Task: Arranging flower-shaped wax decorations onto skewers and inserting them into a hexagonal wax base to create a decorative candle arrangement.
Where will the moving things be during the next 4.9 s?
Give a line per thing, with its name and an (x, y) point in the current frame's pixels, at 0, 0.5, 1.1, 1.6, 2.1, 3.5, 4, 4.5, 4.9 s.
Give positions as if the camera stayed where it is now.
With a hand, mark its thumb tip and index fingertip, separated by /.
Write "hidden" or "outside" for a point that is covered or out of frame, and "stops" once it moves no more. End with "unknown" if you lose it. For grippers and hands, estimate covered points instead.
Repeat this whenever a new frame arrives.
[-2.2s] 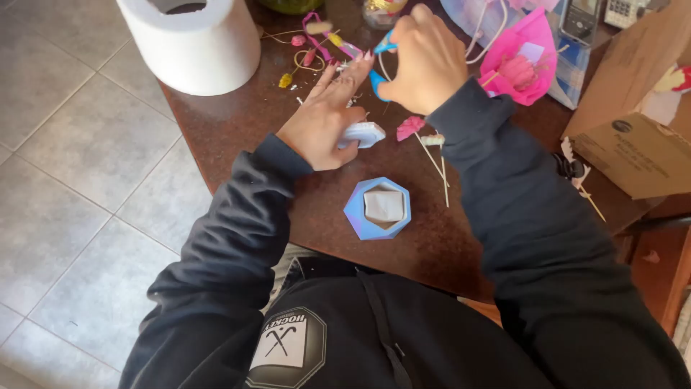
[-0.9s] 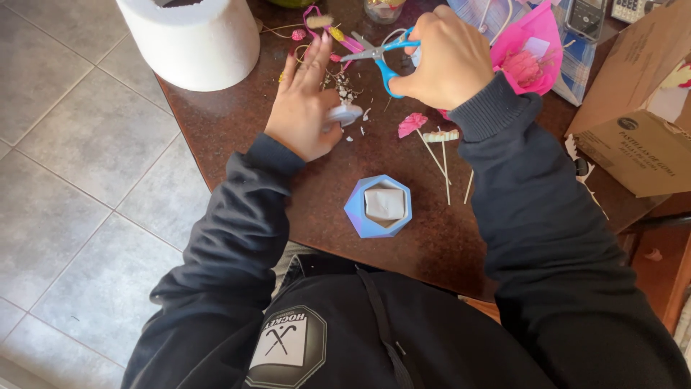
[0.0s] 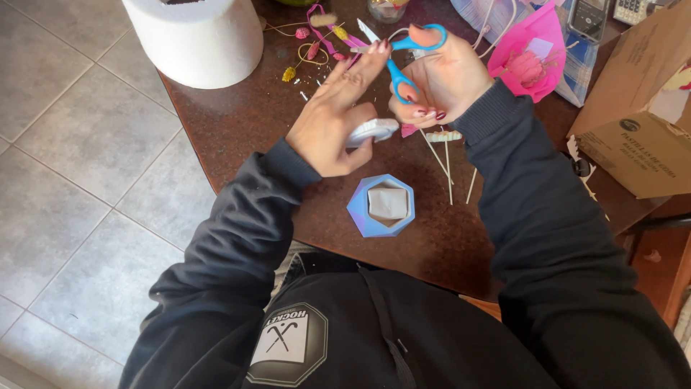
blue-handled scissors: (393, 51) (398, 44) (391, 59) (387, 52) (351, 90) (394, 48) (402, 48) (350, 96) (367, 76)
white hexagonal foam piece: (371, 132) (355, 110) (360, 118) (307, 56) (304, 56) (302, 58) (295, 52) (292, 47) (300, 52)
left hand: (363, 140)/(367, 130) (348, 118)/(344, 101) (357, 128)/(358, 111) (314, 61)/(311, 45) (311, 59)/(309, 48) (302, 63)/(305, 47) (288, 54)/(305, 40) (284, 47)/(307, 31) (292, 54)/(314, 37)
right hand: (419, 27)/(423, 100) (430, 20)/(431, 95) (414, 38)/(419, 105) (387, 77)/(377, 89) (358, 114)/(360, 130) (407, 59)/(370, 88) (409, 66)/(372, 88) (343, 126)/(353, 120) (363, 104)/(363, 97)

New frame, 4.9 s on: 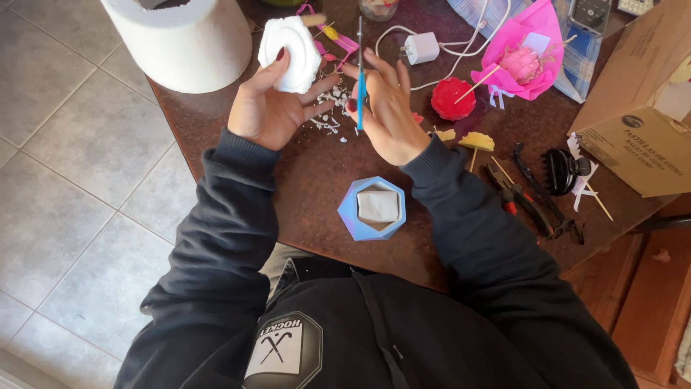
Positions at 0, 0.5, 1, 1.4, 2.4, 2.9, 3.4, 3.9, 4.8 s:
blue-handled scissors: (361, 76) (387, 52) (408, 41) (410, 75) (416, 175) (425, 175) (426, 171) (433, 160) (436, 162)
white hexagonal foam piece: (289, 54) (264, 42) (282, 52) (353, 106) (382, 202) stops
left hand: (281, 58)/(304, 38) (255, 46)/(281, 27) (273, 56)/(296, 32) (344, 120)/(352, 108) (369, 238)/(358, 171) (362, 220)/(359, 175) (362, 224)/(358, 171) (388, 245)/(361, 162) (382, 232)/(366, 153)
right hand: (358, 105)/(358, 97) (394, 67)/(367, 100) (433, 43)/(380, 76) (397, 113)/(407, 86) (418, 199)/(433, 182) (423, 198)/(432, 180) (423, 197)/(430, 179) (427, 189)/(433, 171) (427, 191)/(429, 177)

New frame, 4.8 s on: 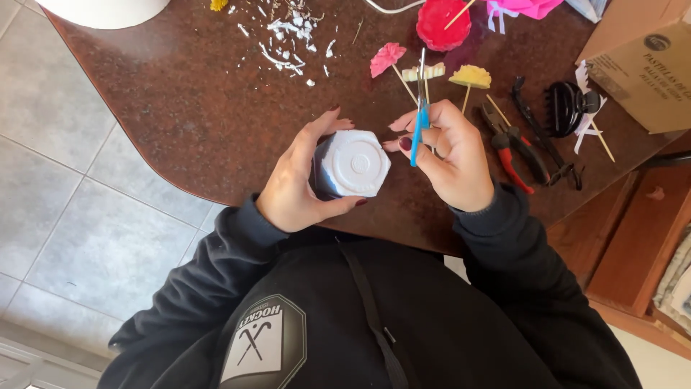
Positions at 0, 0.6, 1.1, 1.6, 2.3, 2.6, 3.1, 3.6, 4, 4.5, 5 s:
blue-handled scissors: (421, 110) (442, 100) (395, 41) (299, 21) (291, 21) (290, 20) (291, 25) (295, 21) (297, 16) (293, 14) (293, 12)
white hexagonal foam piece: (357, 163) (358, 164) (322, 76) outside outside outside outside outside outside outside outside
left hand: (361, 201)/(332, 109) (363, 201)/(335, 114) (344, 142)/(287, 28) outside outside outside outside outside outside outside outside
right hand: (412, 147)/(414, 130) (421, 132)/(426, 123) (366, 89)/(385, 54) (309, 65)/(319, 76) (295, 53)/(314, 68) (292, 50)/(307, 66) (298, 59)/(313, 79) (295, 48)/(306, 66) (300, 44)/(312, 64) (296, 47)/(314, 67) (297, 43)/(319, 68)

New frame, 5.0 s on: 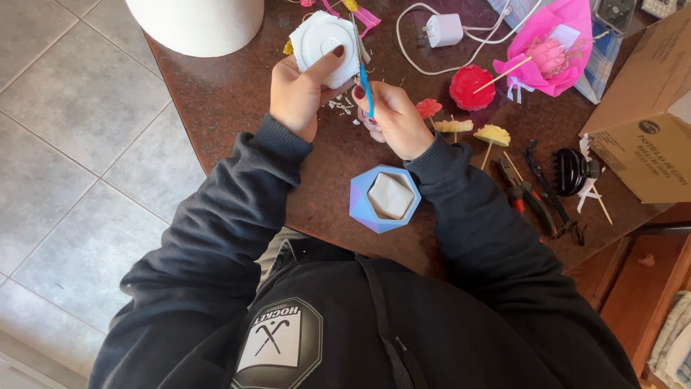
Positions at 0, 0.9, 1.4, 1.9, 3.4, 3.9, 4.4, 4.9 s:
white hexagonal foam piece: (326, 49) (318, 25) (325, 33) (322, 34) (330, 42) (311, 32) (324, 40) (325, 41)
left hand: (335, 54)/(340, 46) (317, 39)/(319, 31) (327, 46)/(330, 38) (326, 46)/(327, 37) (335, 57)/(335, 48) (311, 34)/(314, 27) (325, 43)/(329, 38) (327, 44)/(329, 37)
right hand: (359, 92)/(372, 114) (364, 91)/(361, 117) (358, 94)/(361, 115) (355, 95)/(359, 116) (358, 93)/(363, 117) (365, 90)/(367, 122) (356, 95)/(358, 119) (351, 98)/(355, 113)

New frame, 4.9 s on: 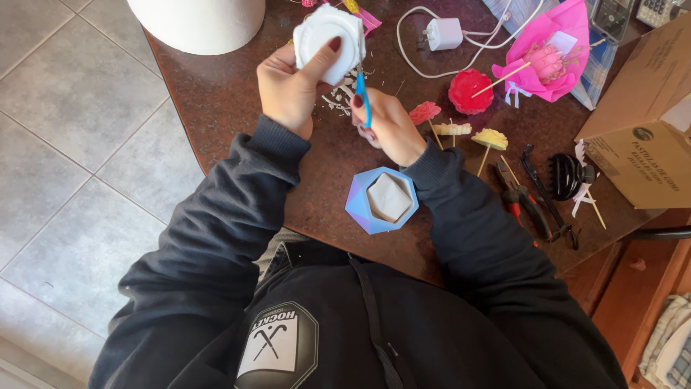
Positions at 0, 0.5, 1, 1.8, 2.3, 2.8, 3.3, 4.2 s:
left hand: (331, 46)/(333, 39) (337, 51)/(339, 44) (326, 48)/(327, 37) (323, 44)/(330, 39) (322, 45)/(329, 40) (323, 47)/(330, 41) (327, 49)/(334, 44) (322, 45)/(315, 42)
right hand: (353, 101)/(357, 115) (361, 90)/(365, 113) (362, 92)/(365, 121) (362, 103)/(365, 122) (359, 102)/(364, 121) (356, 100)/(364, 120) (358, 97)/(371, 119) (374, 87)/(374, 124)

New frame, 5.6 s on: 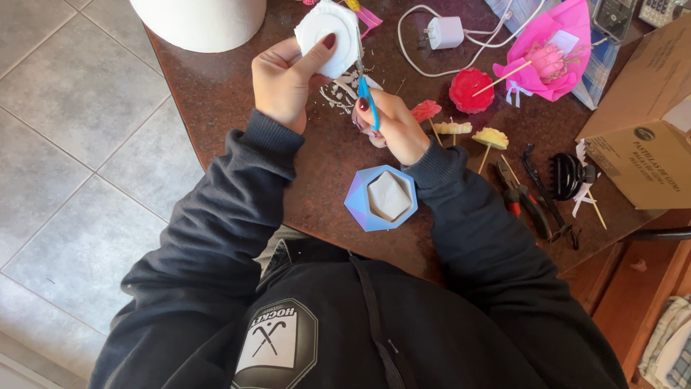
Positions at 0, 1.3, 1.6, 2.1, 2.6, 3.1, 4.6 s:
blue-handled scissors: (363, 81) (366, 73) (362, 79) (363, 86) (365, 83) (360, 78) (415, 50)
left hand: (325, 44)/(329, 37) (334, 49)/(340, 47) (328, 48)/(332, 39) (326, 41)/(332, 37) (334, 48)/(340, 44) (328, 43)/(333, 39) (318, 39)/(317, 14)
right hand: (361, 101)/(365, 122) (363, 96)/(365, 112) (357, 104)/(363, 123) (358, 105)/(364, 122) (363, 98)/(364, 121) (358, 104)/(366, 122) (398, 79)/(398, 87)

